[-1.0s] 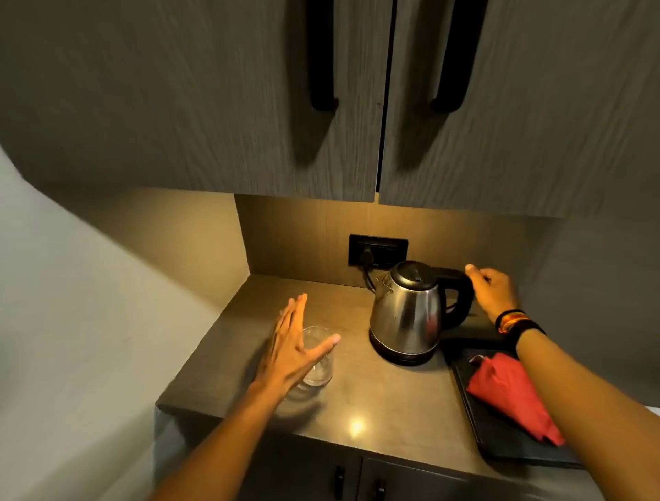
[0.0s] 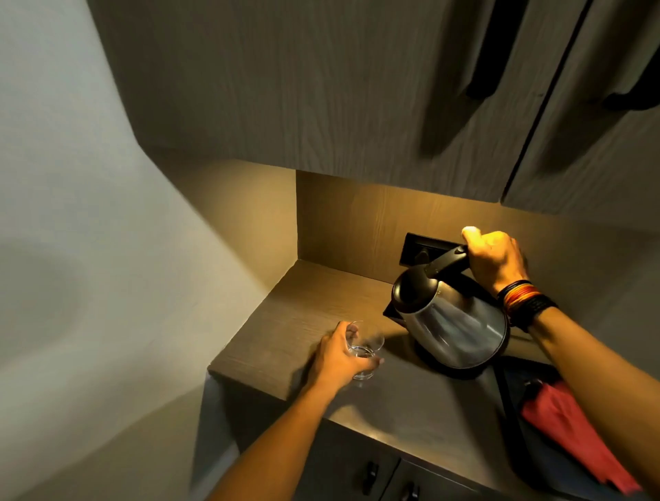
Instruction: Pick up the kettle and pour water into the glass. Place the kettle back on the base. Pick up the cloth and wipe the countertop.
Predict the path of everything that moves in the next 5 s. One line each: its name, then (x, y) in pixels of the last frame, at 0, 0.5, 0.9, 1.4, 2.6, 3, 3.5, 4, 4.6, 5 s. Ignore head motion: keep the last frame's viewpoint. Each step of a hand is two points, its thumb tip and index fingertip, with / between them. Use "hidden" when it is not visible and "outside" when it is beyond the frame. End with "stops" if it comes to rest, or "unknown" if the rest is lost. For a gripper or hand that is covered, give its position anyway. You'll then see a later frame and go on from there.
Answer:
stainless steel electric kettle: (451, 315) (440, 319) (441, 313) (441, 310) (445, 318) (467, 317) stops
clear drinking glass: (364, 350) (353, 349) (353, 350) (353, 350) (353, 349) (354, 350) (357, 348) (357, 347) (355, 320) (349, 314)
red cloth: (575, 433) (575, 433) (575, 433) (575, 433) (575, 433) (575, 433) (575, 433) (575, 433) (600, 402) (444, 411)
left hand: (385, 361)/(358, 327) (374, 360)/(348, 330) (375, 361)/(349, 331) (374, 362)/(349, 330) (376, 363)/(348, 331) (376, 360)/(346, 328) (374, 361)/(346, 328) (374, 362)/(347, 328) (375, 327)/(347, 301) (367, 322)/(342, 295)
right hand: (470, 228)/(476, 265) (436, 228)/(456, 263) (429, 224)/(452, 257) (425, 224)/(449, 256) (475, 235)/(477, 267) (536, 257)/(534, 268) (541, 280)/(534, 282) (553, 333)/(551, 344) (595, 373)/(597, 393) (404, 430)/(409, 403)

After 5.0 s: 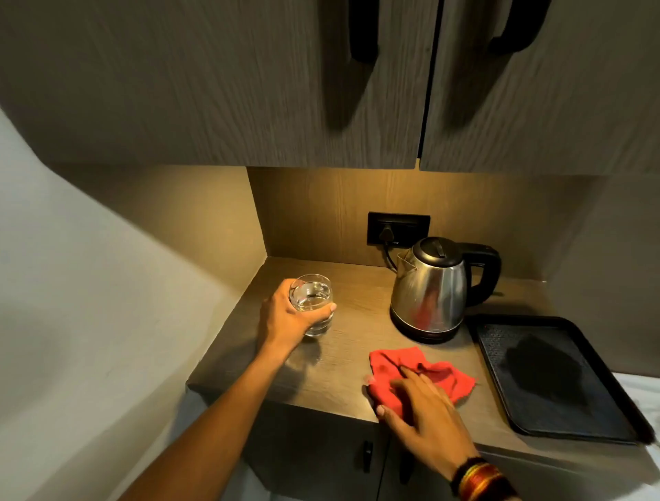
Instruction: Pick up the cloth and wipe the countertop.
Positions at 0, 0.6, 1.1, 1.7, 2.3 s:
clear drinking glass: (312, 304) (276, 291) (277, 298) (294, 305) (327, 321)
red cloth: (417, 380) (336, 327) (341, 319) (347, 321) (493, 350)
left hand: (334, 308)/(307, 285) (296, 291)/(266, 270) (297, 298)/(268, 280) (314, 308)/(288, 289) (349, 321)/(318, 300)
right hand: (383, 406)/(387, 379) (305, 350)/(312, 324) (310, 336)/(318, 313) (309, 342)/(314, 317) (516, 343)/(502, 342)

